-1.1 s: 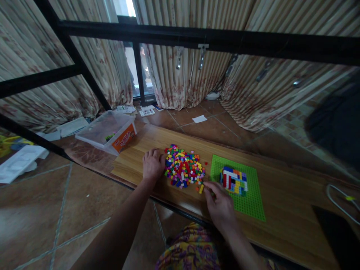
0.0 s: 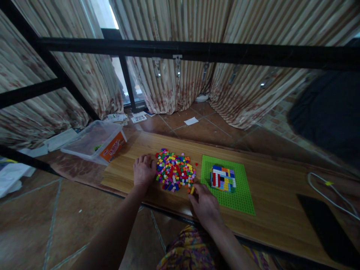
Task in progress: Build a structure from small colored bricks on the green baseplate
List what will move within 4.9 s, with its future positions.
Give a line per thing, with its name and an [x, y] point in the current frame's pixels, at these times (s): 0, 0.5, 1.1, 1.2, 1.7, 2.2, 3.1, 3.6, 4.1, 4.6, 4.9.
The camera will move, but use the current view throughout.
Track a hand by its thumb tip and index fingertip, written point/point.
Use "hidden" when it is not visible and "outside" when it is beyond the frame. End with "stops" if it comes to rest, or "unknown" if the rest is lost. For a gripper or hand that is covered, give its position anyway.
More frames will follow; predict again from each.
small pale brick: hidden hidden hidden hidden hidden hidden [216, 191] [234, 187] [226, 180] stops
right hand: [193, 194]/[192, 187] [191, 194]/[192, 188] [191, 193]/[193, 185] [188, 195]/[186, 187] [175, 201]/[172, 195] [181, 186]/[180, 181] [218, 196]/[211, 191] [236, 189]/[232, 188] [227, 183]/[224, 182] stops

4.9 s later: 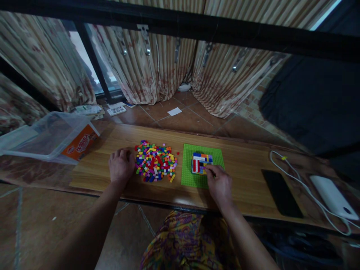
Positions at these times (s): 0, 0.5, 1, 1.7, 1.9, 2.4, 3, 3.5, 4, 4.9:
small yellow brick: hidden hidden hidden hidden hidden [173, 163] [208, 174] [208, 168] hidden hidden
right hand: [208, 168]/[204, 169] [207, 169]/[202, 170] [197, 176]/[193, 176] [178, 160]/[173, 160] [176, 162]/[173, 164] [175, 162]/[172, 165] [209, 175]/[208, 175] [210, 170]/[208, 169] [195, 177]/[192, 176] [174, 161]/[176, 163]

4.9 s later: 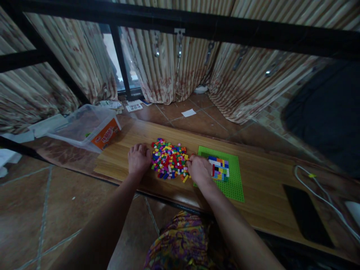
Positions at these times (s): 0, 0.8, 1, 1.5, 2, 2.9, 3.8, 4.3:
small pink brick: hidden [228, 177] [230, 177] [224, 172] [221, 171] hidden hidden hidden
right hand: [189, 161]/[190, 163] [230, 179]/[226, 177] [234, 179]/[229, 178] [228, 174]/[223, 168] [225, 174]/[219, 168] [229, 172]/[234, 166] [223, 170]/[228, 165] [237, 170]/[232, 166]

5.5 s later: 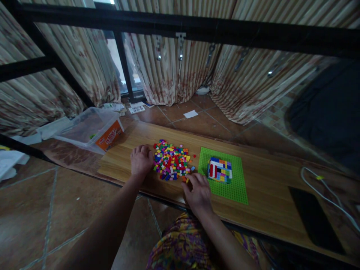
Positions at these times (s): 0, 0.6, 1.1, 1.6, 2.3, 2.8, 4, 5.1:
small light blue brick: [193, 168] [193, 168] [193, 168] [192, 165] [227, 179] [229, 172] [228, 170] hidden
right hand: [185, 182]/[184, 178] [199, 182]/[195, 177] [195, 177]/[191, 176] [196, 170]/[189, 167] [228, 180]/[225, 180] [232, 174]/[225, 174] [229, 170]/[230, 168] [204, 190]/[199, 187]

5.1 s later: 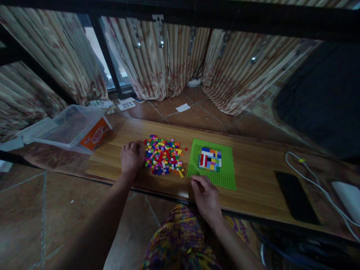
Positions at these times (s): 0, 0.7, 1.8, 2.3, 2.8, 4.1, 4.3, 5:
small white brick: hidden hidden [177, 167] [203, 175] [222, 168] [220, 164] stops
right hand: [194, 182]/[190, 179] [180, 173]/[177, 171] [177, 172]/[176, 173] [203, 177]/[202, 174] [223, 170]/[222, 169] [221, 164]/[220, 165] stops

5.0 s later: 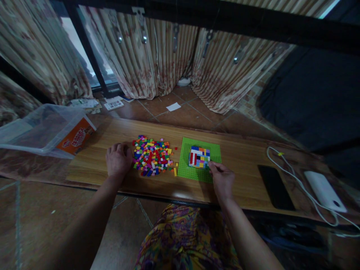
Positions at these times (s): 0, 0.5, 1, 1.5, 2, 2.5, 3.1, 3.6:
right hand: [209, 162]/[209, 163] [217, 163]/[214, 164] [175, 179]/[171, 178] [159, 179]/[155, 178] [154, 178]/[150, 176] [156, 178]/[151, 176] [165, 176]/[156, 176] [166, 174]/[159, 172]

